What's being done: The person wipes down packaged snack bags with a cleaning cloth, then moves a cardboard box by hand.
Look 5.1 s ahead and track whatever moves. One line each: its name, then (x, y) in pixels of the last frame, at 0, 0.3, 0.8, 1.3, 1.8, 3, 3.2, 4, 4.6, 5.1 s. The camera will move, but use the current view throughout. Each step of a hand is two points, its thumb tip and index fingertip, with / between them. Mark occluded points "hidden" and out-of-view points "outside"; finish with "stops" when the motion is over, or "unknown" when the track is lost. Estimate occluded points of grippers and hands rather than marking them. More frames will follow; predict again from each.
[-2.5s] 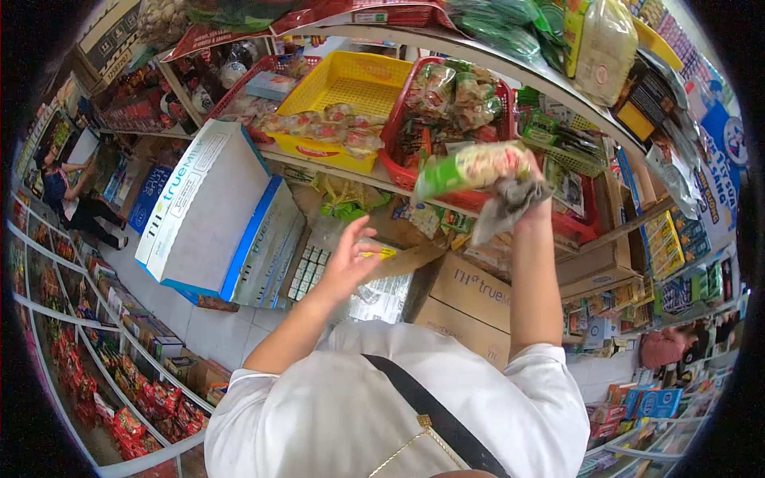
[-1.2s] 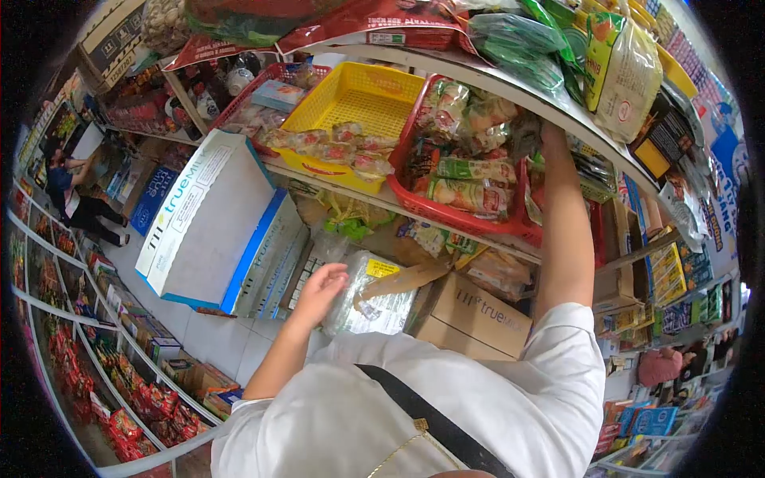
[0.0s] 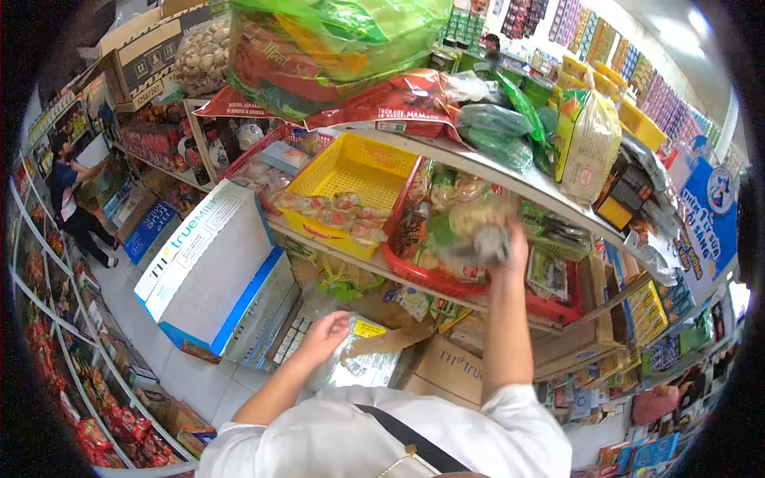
grey cleaning cloth: (480, 247) (486, 348) (446, 369) (383, 338) (404, 334) (505, 299) (422, 364) (386, 305) (379, 306) (422, 280)
green and cream mayonnaise pouch: (471, 220) (460, 310) (417, 306) (369, 283) (383, 284) (418, 326) (391, 325) (385, 324) (376, 349) (375, 337)
left hand: (347, 332)/(347, 316) (399, 349)/(391, 303) (401, 374)/(388, 303) (357, 343)/(383, 298) (377, 333)/(375, 288) (392, 342)/(418, 341) (380, 351)/(398, 326) (360, 325)/(376, 313) (345, 320)/(382, 322) (351, 331)/(383, 334)
right hand: (514, 217)/(502, 211) (513, 302)/(503, 280) (485, 318)/(466, 315) (365, 367)/(371, 344) (387, 351)/(393, 327) (519, 312)/(536, 285) (423, 389)/(434, 361) (386, 332)/(372, 319) (385, 335)/(372, 315) (429, 301)/(429, 283)

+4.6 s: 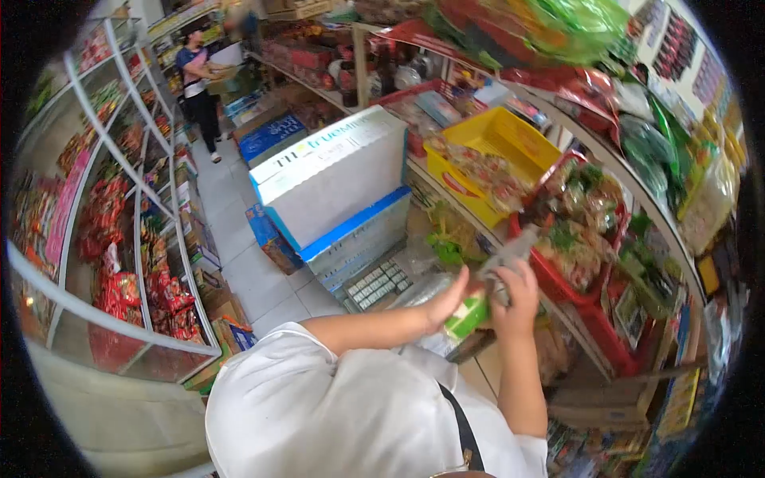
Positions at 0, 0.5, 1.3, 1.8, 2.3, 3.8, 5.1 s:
grey cleaning cloth: (504, 263) (549, 256) (488, 308) (424, 278) (377, 254) (368, 257) hidden
green and cream mayonnaise pouch: (475, 307) (484, 293) (473, 279) (458, 303) (542, 162) hidden hidden
left hand: (462, 268)/(489, 285) (466, 278)/(491, 294) (449, 274)/(484, 279) (442, 276)/(462, 296) (373, 232)/(386, 242) (358, 239)/(373, 246) (523, 353)/(534, 356)
right hand: (496, 294)/(497, 268) (545, 279)/(554, 261) (489, 310)/(486, 281) (465, 312)/(465, 287) (540, 172)/(554, 160) (564, 180)/(567, 176) (525, 362)/(530, 333)

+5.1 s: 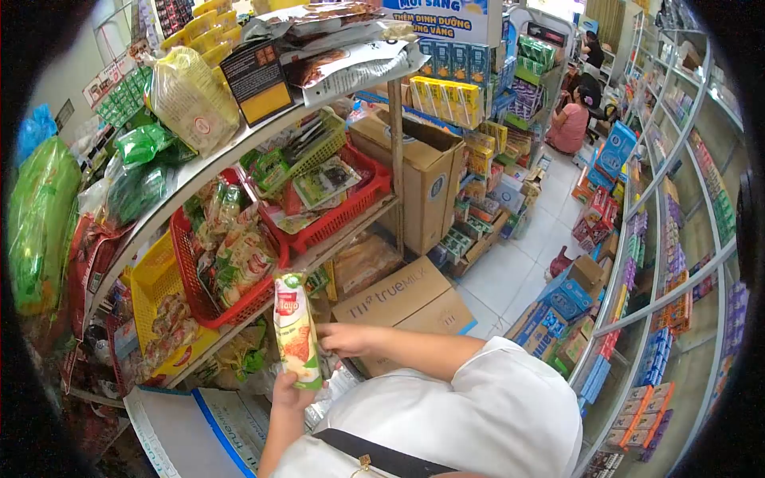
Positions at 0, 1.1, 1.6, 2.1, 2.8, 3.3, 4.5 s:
grey cleaning cloth: hidden (295, 376) hidden hidden (308, 350) (302, 363) hidden
green and cream mayonnaise pouch: (296, 330) (280, 333) (291, 346) (292, 359) (300, 357) (296, 354) (322, 326)
left hand: (295, 374)/(314, 343) (278, 363)/(293, 348) (286, 368)/(304, 355) stops
right hand: (322, 351)/(297, 337) (301, 378)/(291, 370) (310, 386)/(298, 384) (314, 383)/(301, 379) (312, 354)/(303, 348) (311, 365)/(302, 358) (337, 316)/(309, 330)

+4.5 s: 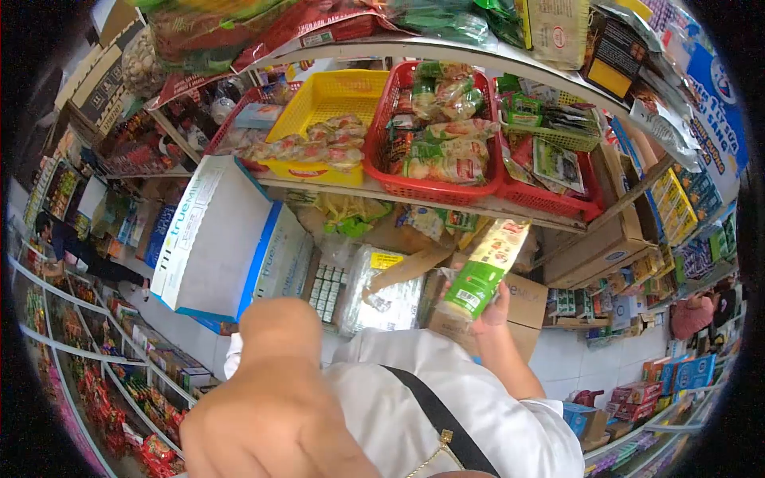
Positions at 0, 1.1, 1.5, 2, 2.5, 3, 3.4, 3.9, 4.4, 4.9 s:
grey cleaning cloth: hidden hidden hidden hidden hidden hidden hidden (514, 253) (474, 237) (468, 236)
green and cream mayonnaise pouch: (483, 272) (505, 256) (500, 254) (498, 252) (498, 254) (505, 254) (496, 249) (466, 249) (468, 270) (457, 273)
left hand: outside outside outside/(265, 470) (220, 475)/(261, 447) outside/(292, 456) (336, 300)/(394, 309) (438, 265)/(472, 289) (435, 277)/(444, 264) (441, 292)/(444, 273) (436, 300)/(435, 269)
right hand: (506, 279)/(465, 262) (525, 267)/(490, 246) (523, 265)/(484, 244) (518, 260)/(482, 242) (518, 261)/(482, 242) (525, 271)/(486, 242) (502, 274)/(470, 245) (508, 249)/(514, 226) (469, 256)/(475, 230) (468, 255)/(467, 236)

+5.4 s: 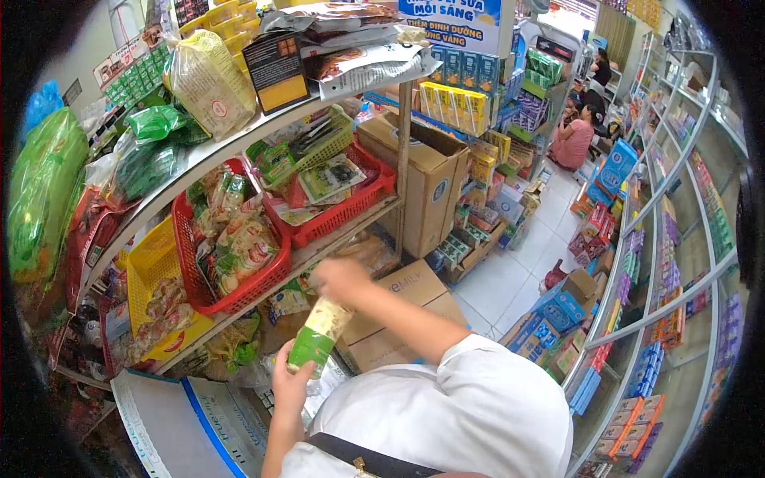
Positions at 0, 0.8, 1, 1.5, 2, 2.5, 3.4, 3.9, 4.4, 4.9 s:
grey cleaning cloth: (302, 311) (325, 327) (314, 343) (301, 331) (290, 320) (296, 337) (302, 306) (210, 221) (220, 195) (236, 249)
green and cream mayonnaise pouch: (319, 333) (292, 323) (280, 349) (303, 367) (218, 370) (117, 287) hidden hidden hidden hidden
left hand: (313, 365)/(296, 341) (292, 360)/(275, 329) (286, 354)/(272, 325) (303, 370)/(267, 350) (197, 391)/(197, 375) (106, 290)/(103, 284) (136, 291)/(138, 278) (186, 410)/(189, 407) (195, 415)/(195, 412) (215, 393)/(210, 382)
right hand: (322, 292)/(318, 276) (325, 361)/(299, 335) (313, 370)/(291, 345) (286, 339)/(280, 353) (279, 332)/(279, 318) (289, 342)/(289, 332) (303, 297)/(295, 295) (210, 213)/(211, 205) (215, 174)/(212, 168) (233, 216)/(212, 216)

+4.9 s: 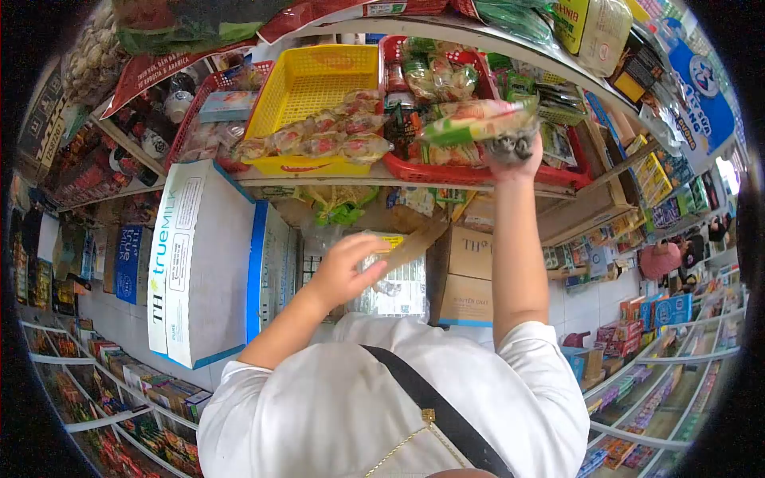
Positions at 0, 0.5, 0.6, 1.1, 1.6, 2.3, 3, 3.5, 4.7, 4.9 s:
grey cleaning cloth: (509, 145) (442, 202) (449, 211) (485, 268) (520, 262) (532, 246) (526, 261) (505, 277) (522, 278) (517, 263)
green and cream mayonnaise pouch: (478, 122) (404, 233) (408, 221) (474, 130) hidden hidden hidden hidden hidden hidden
green and cream mayonnaise pouch: hidden hidden hidden hidden (483, 81) (509, 117) (495, 267) (511, 199) (518, 214) (516, 212)
left hand: (382, 263)/(386, 248) (371, 252)/(384, 221) (375, 247)/(375, 221) (458, 159)/(440, 128) (474, 93)/(467, 77) (485, 104)/(486, 105) (486, 231)/(491, 222) (486, 231)/(481, 204) (483, 239)/(501, 231) (485, 240)/(501, 234)
right hand: (531, 120)/(511, 100) (440, 178)/(426, 182) (450, 179)/(435, 178) (490, 250)/(482, 250) (526, 248)/(518, 246) (543, 235)/(532, 229) (498, 266)/(496, 226) (505, 265)/(509, 223) (540, 297)/(518, 237) (504, 279)/(525, 240)

